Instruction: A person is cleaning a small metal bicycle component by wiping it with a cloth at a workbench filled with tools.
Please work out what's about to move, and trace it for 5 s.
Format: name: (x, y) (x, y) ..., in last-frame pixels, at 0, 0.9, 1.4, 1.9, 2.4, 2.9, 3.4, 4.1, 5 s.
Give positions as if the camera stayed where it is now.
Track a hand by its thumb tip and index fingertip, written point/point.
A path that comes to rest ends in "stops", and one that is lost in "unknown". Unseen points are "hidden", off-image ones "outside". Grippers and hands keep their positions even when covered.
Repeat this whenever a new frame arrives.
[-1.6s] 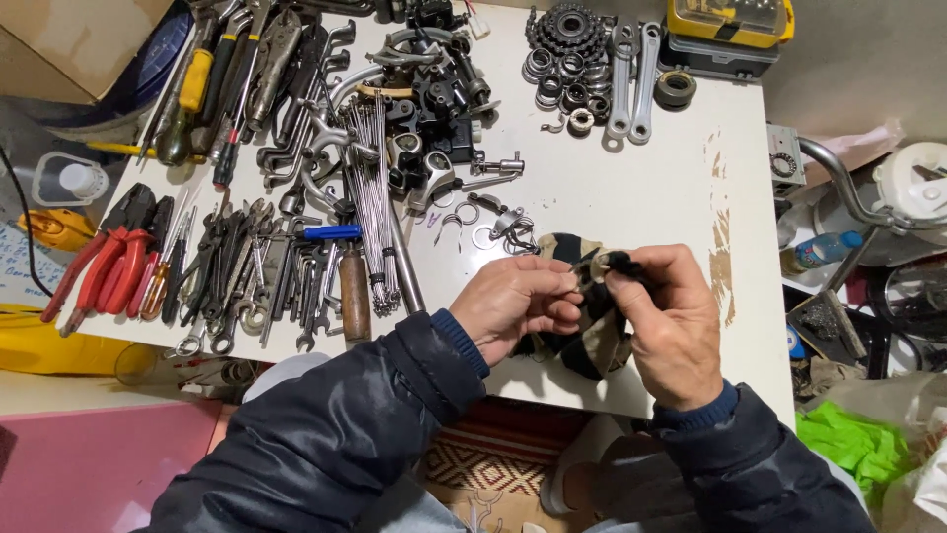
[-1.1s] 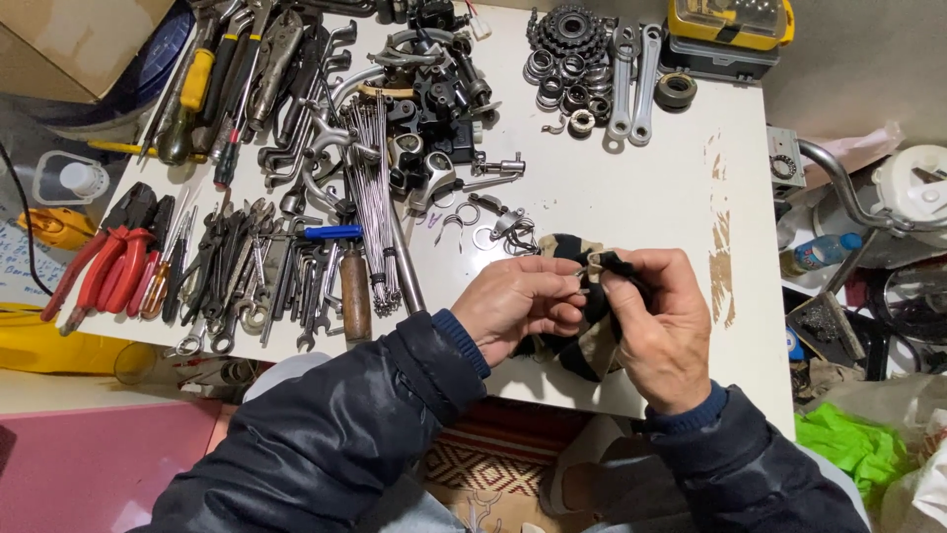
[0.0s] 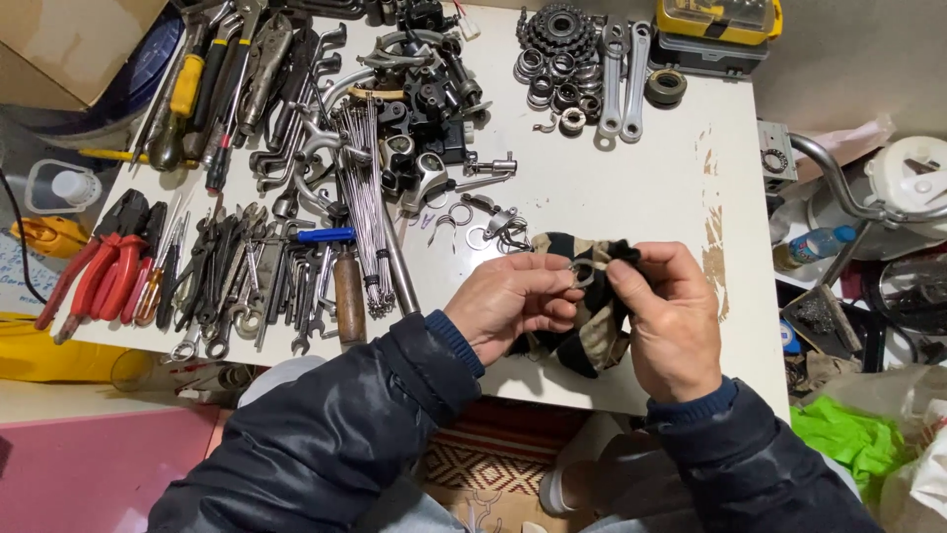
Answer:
black and beige striped cloth: (583, 305) (584, 303) (587, 301) (582, 288) (574, 282) (573, 280) (580, 284) (574, 280) (586, 304)
left hand: (563, 276)/(565, 268) (561, 282)/(566, 280) (564, 280)/(567, 287) (577, 288)/(574, 299) (566, 303)/(565, 310) (575, 293)/(567, 306) (582, 308)/(584, 316) (572, 306)/(571, 305) (567, 269)/(563, 276)
right hand: (612, 270)/(621, 260) (595, 281)/(607, 269) (589, 283)/(598, 272) (586, 287)/(588, 274) (578, 292)/(584, 286) (572, 294)/(579, 286) (601, 288)/(607, 278) (590, 292)/(594, 277) (607, 286)/(615, 274)

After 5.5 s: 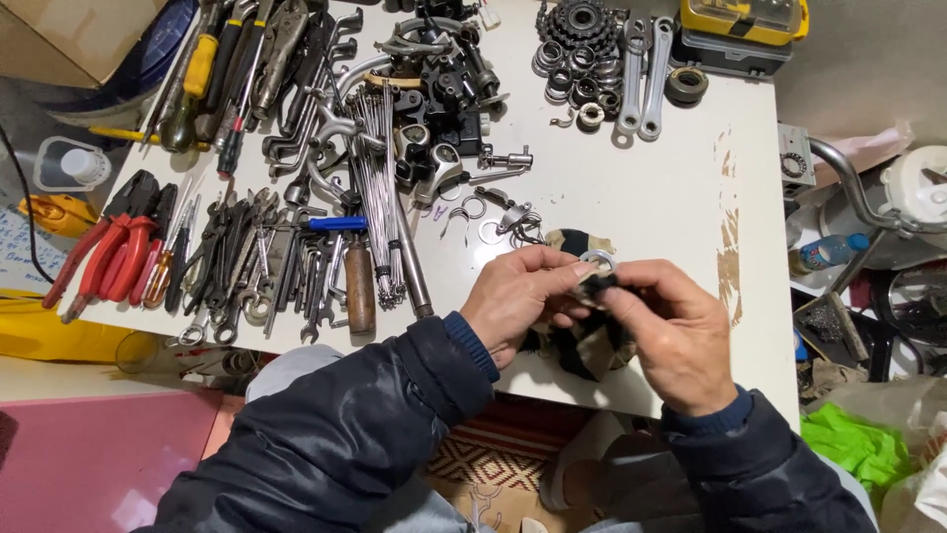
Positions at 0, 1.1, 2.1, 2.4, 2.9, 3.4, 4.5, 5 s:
black and beige striped cloth: (592, 308) (594, 305) (603, 315) (572, 297) (579, 292) stops
thin silver ring washer: (596, 265) (592, 271) (597, 260) (576, 198) (568, 80) (559, 62) (549, 49) (563, 39)
left hand: (582, 265)/(577, 268) (586, 278)/(581, 274) (575, 267)/(576, 261) (551, 203)/(536, 202) (539, 86)/(538, 97) (523, 64)/(522, 70) (517, 47)/(510, 53) (534, 22)/(529, 27)
right hand: (595, 299)/(599, 283) (605, 289)/(608, 273) (609, 321)/(613, 255) (606, 333)/(581, 298) (627, 328)/(588, 292) (615, 316)/(588, 289) (613, 330)/(585, 298) (611, 331)/(584, 300)

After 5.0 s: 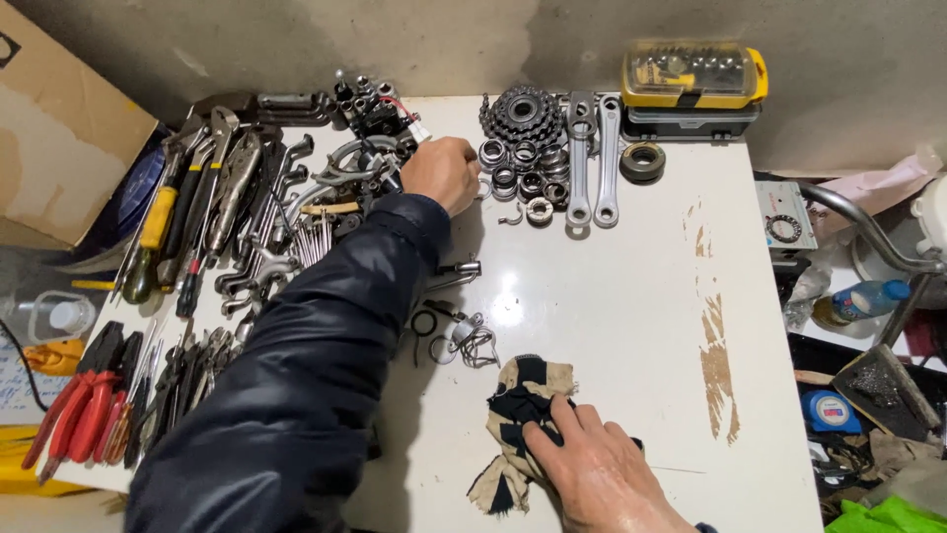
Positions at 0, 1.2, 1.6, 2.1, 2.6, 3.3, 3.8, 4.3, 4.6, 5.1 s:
black and beige striped cloth: (524, 423) (569, 423) (570, 427) (580, 433) (590, 417) (567, 427) (555, 441) (580, 440) (581, 454) (573, 445)
thin silver ring washer: (482, 188) (410, 307) stops
silver metal ring: (442, 349) (442, 349) (442, 349) (445, 349) (449, 349) (479, 360) hidden hidden hidden (547, 398)
U-shaped metal clip: (476, 352) (430, 379) (456, 402) (447, 431) stops
left hand: (469, 163)/(467, 165) (426, 386)/(426, 356) (449, 389)/(463, 369) (455, 355)/(439, 348) (452, 355)/(429, 340) (465, 360)/(462, 352) (538, 417)/(539, 407) (541, 425)/(547, 426) (548, 447)/(556, 445) (530, 394)/(539, 393)
right hand: (560, 476)/(532, 438) (600, 421)/(591, 406) (602, 421)/(591, 408) (600, 396)/(601, 379) (621, 371)/(623, 356) (583, 417)/(582, 404) (568, 446)/(555, 413) (587, 430)/(588, 411) (590, 448)/(588, 430) (574, 431)/(590, 427)

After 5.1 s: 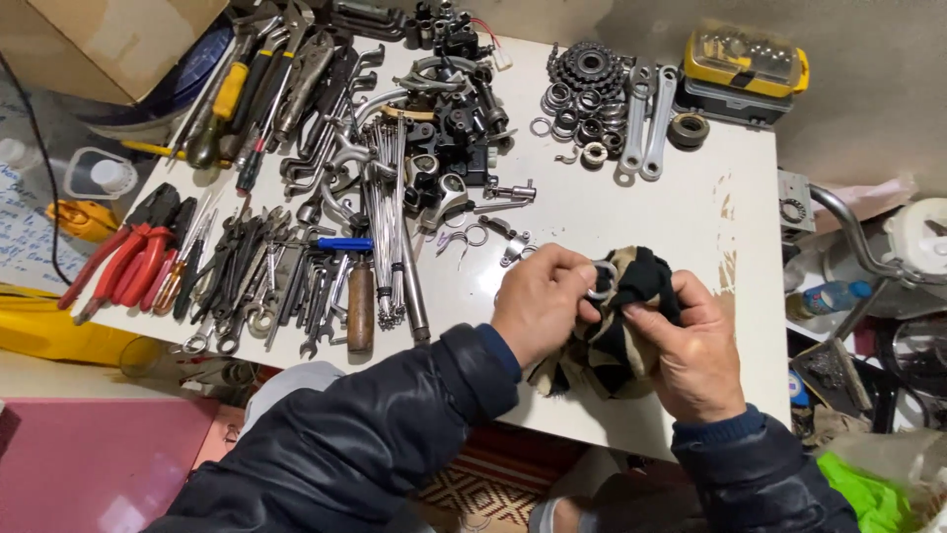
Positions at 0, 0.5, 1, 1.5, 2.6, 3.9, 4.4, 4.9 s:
black and beige striped cloth: (621, 320) (624, 318) (623, 320) (629, 327) (614, 339) (622, 332) (619, 332) (627, 324)
silver metal ring: (599, 280) (606, 301) (604, 303) (611, 297) (611, 286) (616, 307) (611, 306) hidden
left hand: (587, 272)/(590, 277) (600, 288)/(601, 297) (594, 289)/(595, 302) (607, 286)/(605, 286) (600, 290)/(604, 286) (605, 293)/(611, 295) (606, 291)/(614, 289) (604, 285)/(610, 287)
right hand: (623, 309)/(640, 304) (631, 305)/(645, 298) (634, 310)/(647, 299) (645, 314)/(660, 298) (623, 305)/(641, 296) (636, 299)/(653, 298) (629, 299)/(636, 285) (627, 298)/(630, 298)

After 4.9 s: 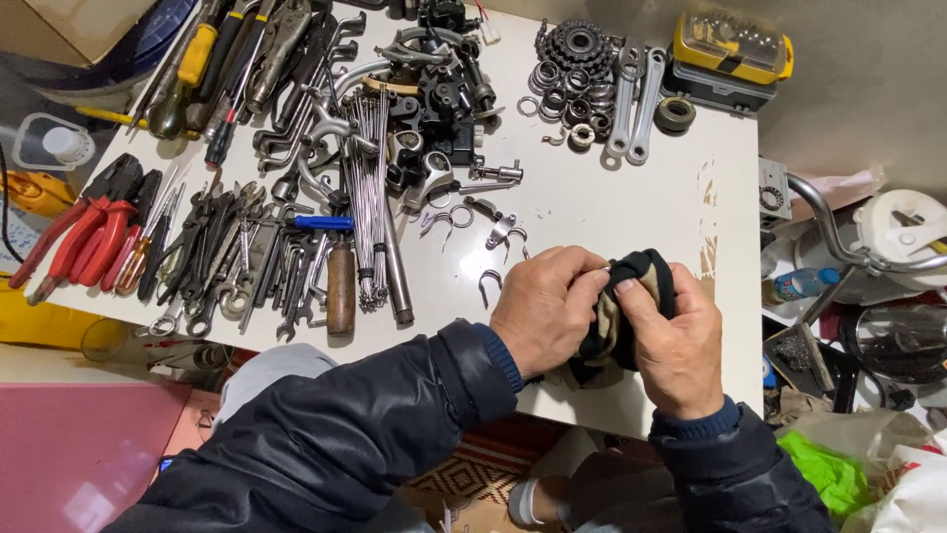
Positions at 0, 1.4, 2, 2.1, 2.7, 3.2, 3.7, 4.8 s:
left hand: (598, 271)/(604, 273) (596, 272)/(600, 269) (602, 288)/(602, 288) (599, 289)/(599, 293) (596, 285)/(600, 284) stops
right hand: (621, 285)/(624, 284) (611, 295)/(619, 290) (620, 300)/(634, 282) (618, 301)/(629, 283) (618, 300)/(644, 276) (626, 291)/(652, 271) (627, 286)/(655, 267) (621, 301)/(647, 275)

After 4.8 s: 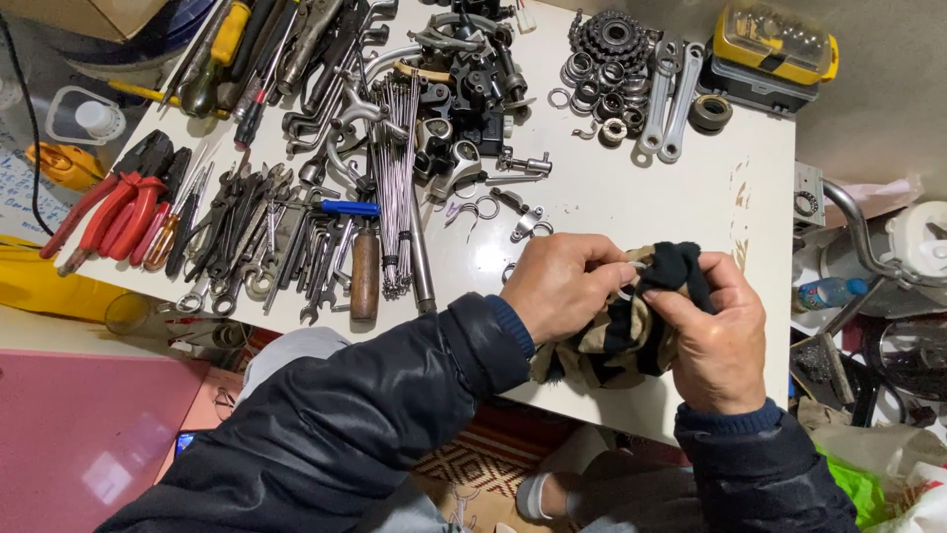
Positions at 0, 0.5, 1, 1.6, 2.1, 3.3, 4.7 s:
left hand: (621, 272)/(625, 270) (627, 267)/(630, 265) (621, 297)/(618, 304) (629, 279)/(631, 284) (624, 269)/(627, 263) (615, 261)/(611, 262) (633, 287)/(631, 281)
right hand: (642, 295)/(671, 270) (641, 293)/(672, 274) (655, 315)/(656, 279) (662, 295)/(677, 265) (637, 284)/(665, 276) (631, 291)/(646, 271) (641, 287)/(668, 270)

